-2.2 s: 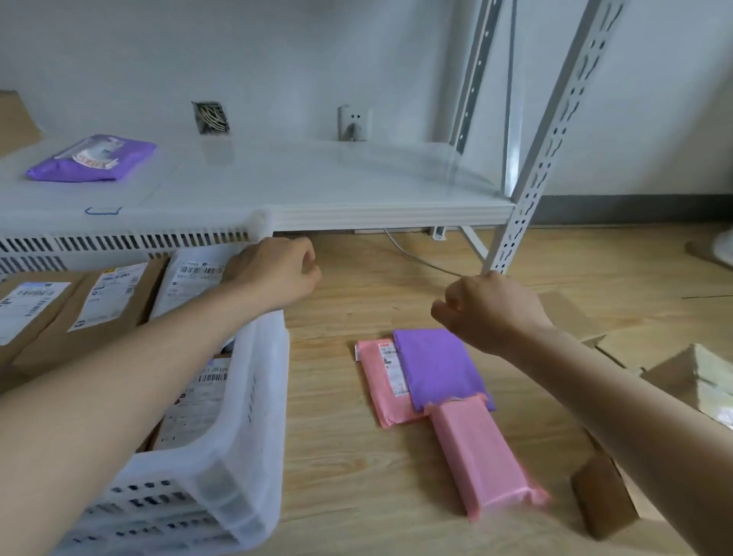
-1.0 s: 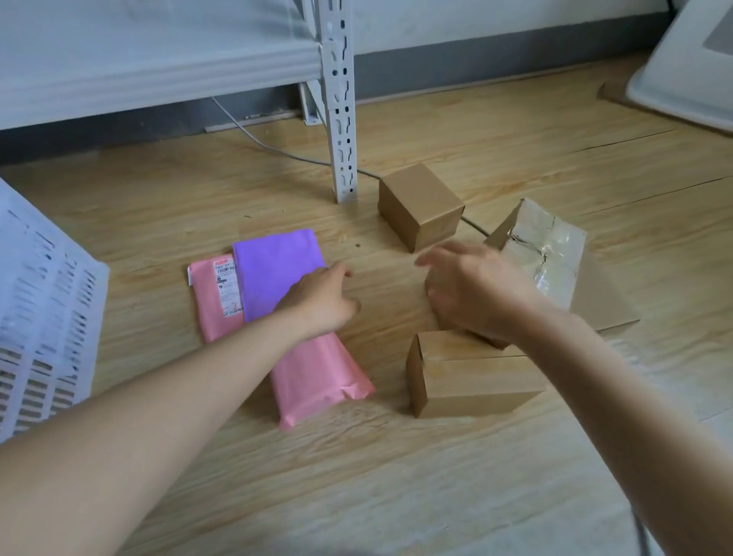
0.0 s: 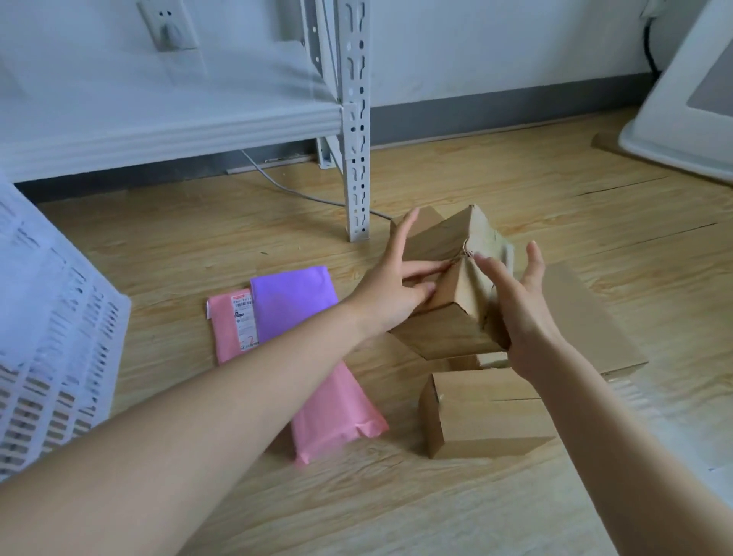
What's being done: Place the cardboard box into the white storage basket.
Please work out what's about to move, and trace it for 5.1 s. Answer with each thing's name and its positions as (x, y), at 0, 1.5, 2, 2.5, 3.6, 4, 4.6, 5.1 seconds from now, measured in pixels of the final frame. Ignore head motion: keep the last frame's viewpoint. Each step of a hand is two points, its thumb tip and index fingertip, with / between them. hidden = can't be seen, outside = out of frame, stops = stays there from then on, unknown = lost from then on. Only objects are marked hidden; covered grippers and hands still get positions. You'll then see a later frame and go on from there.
small crumpled taped cardboard box: (454, 282) outside outside outside outside stops
left hand: (432, 286)/(415, 212) outside outside outside outside outside (186, 253)/(192, 244) (378, 293)/(384, 278)
right hand: (471, 252)/(527, 234) outside outside outside outside outside (321, 240)/(315, 239) (536, 280)/(506, 276)

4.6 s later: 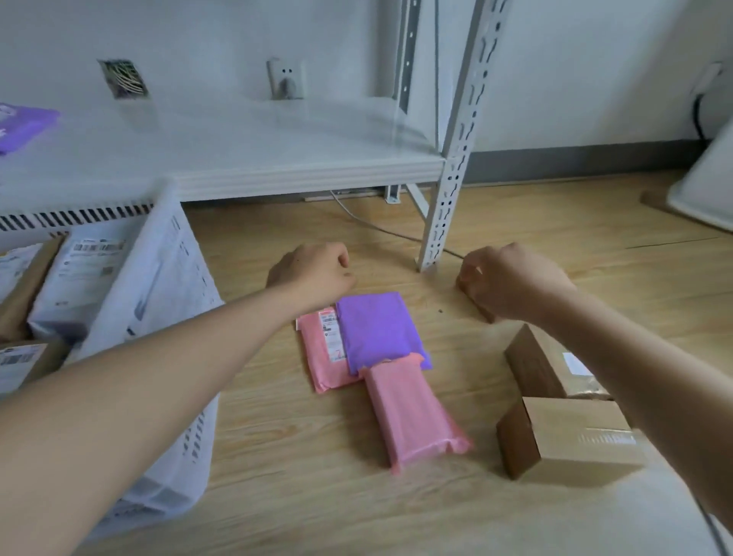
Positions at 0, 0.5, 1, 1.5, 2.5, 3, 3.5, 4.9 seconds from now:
cardboard box with yellow-green taped label: (553, 365) (553, 365) (551, 364) (519, 322) (346, 236) outside outside outside
left hand: (349, 275)/(351, 268) (482, 322)/(483, 310) (527, 340)/(526, 325) (538, 324)/(498, 279) (349, 211)/(328, 154) outside outside outside
right hand: (472, 275)/(458, 273) (633, 324)/(600, 318) (587, 362)/(584, 339) (564, 337)/(567, 301) (382, 231)/(416, 201) (89, 181)/(60, 103) outside outside

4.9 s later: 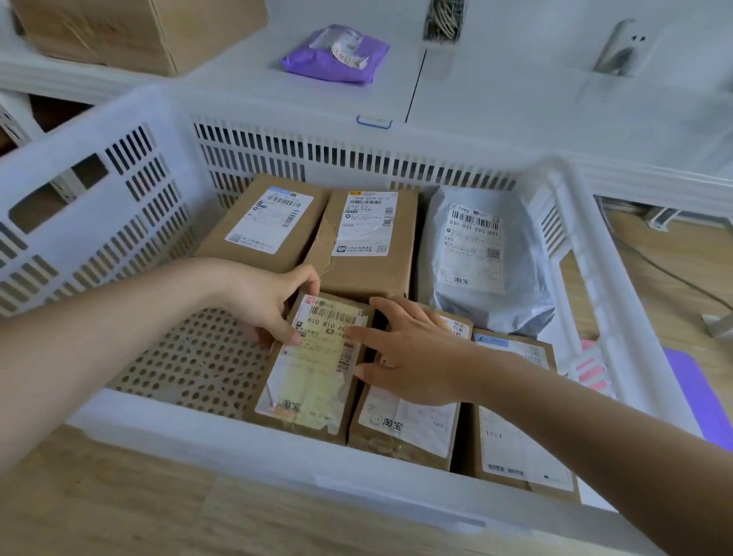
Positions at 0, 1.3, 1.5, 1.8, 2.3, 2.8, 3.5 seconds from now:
left hand: (301, 344)/(316, 305) outside outside outside outside outside outside
right hand: (353, 360)/(337, 319) outside outside outside outside outside outside

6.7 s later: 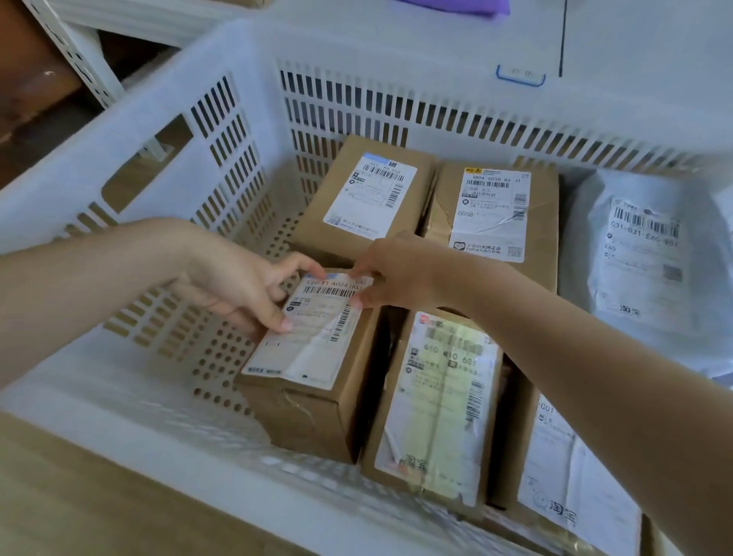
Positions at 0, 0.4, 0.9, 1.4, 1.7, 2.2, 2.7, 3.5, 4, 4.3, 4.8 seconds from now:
narrow cardboard box with blue-marked label: (312, 355) (323, 380) (335, 366) stops
left hand: (287, 334)/(330, 282) (295, 351)/(332, 310) (303, 343)/(322, 293) (342, 302)/(351, 314) (533, 257)/(526, 285) outside outside outside outside outside outside
right hand: (345, 298)/(344, 272) (363, 330)/(358, 327) (375, 330)/(400, 338) (560, 326)/(521, 315) outside outside outside outside outside outside outside

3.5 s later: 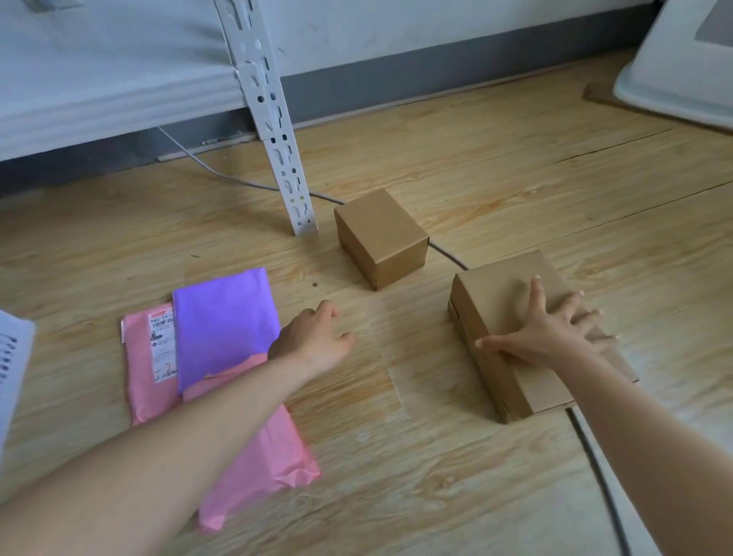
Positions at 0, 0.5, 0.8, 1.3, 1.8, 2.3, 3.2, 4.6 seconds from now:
large cardboard box with red handwriting: (533, 332) (433, 326) (191, 306) hidden hidden hidden hidden hidden
left hand: (349, 327)/(334, 306) (305, 323)/(293, 302) (181, 278)/(169, 258) outside unknown
right hand: (472, 340)/(535, 273) (392, 332)/(449, 264) (242, 268)/(269, 259) outside unknown

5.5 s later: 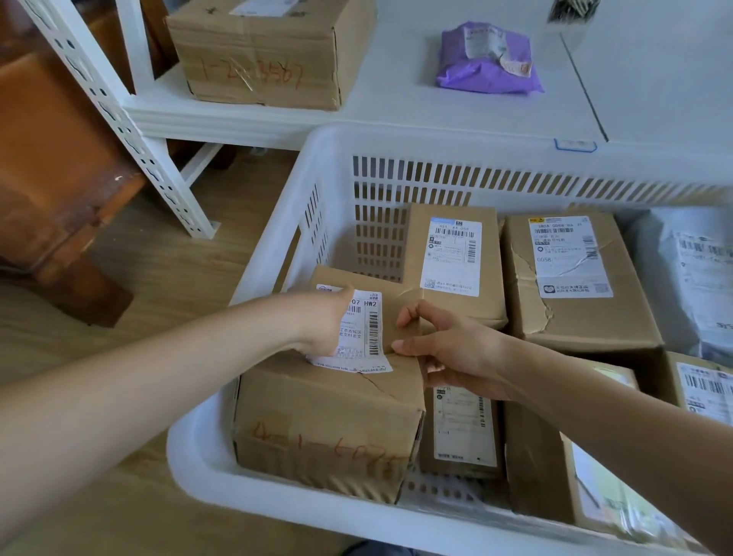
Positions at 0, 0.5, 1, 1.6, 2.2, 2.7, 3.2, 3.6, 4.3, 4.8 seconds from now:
large cardboard box with red handwriting: (336, 378) (340, 376) (347, 360) (346, 364) (346, 348) (351, 348) (359, 360) (354, 373) (356, 390) (368, 390)
left hand: (330, 338)/(353, 278) (334, 339)/(345, 295) (371, 377)/(353, 261) (365, 381)/(348, 263) (339, 381)/(348, 241) (327, 410)/(362, 274) (338, 439)/(359, 279) (330, 433)/(354, 304) (341, 367)/(326, 350) (365, 288)/(361, 297)
right hand: (389, 347)/(395, 329) (382, 347)/(401, 322) (378, 359)/(404, 326) (372, 361)/(397, 332) (379, 361)/(400, 317) (370, 424)/(382, 311) (371, 441)/(381, 322) (371, 449)/(387, 325) (390, 422)/(382, 351) (487, 300)/(478, 301)

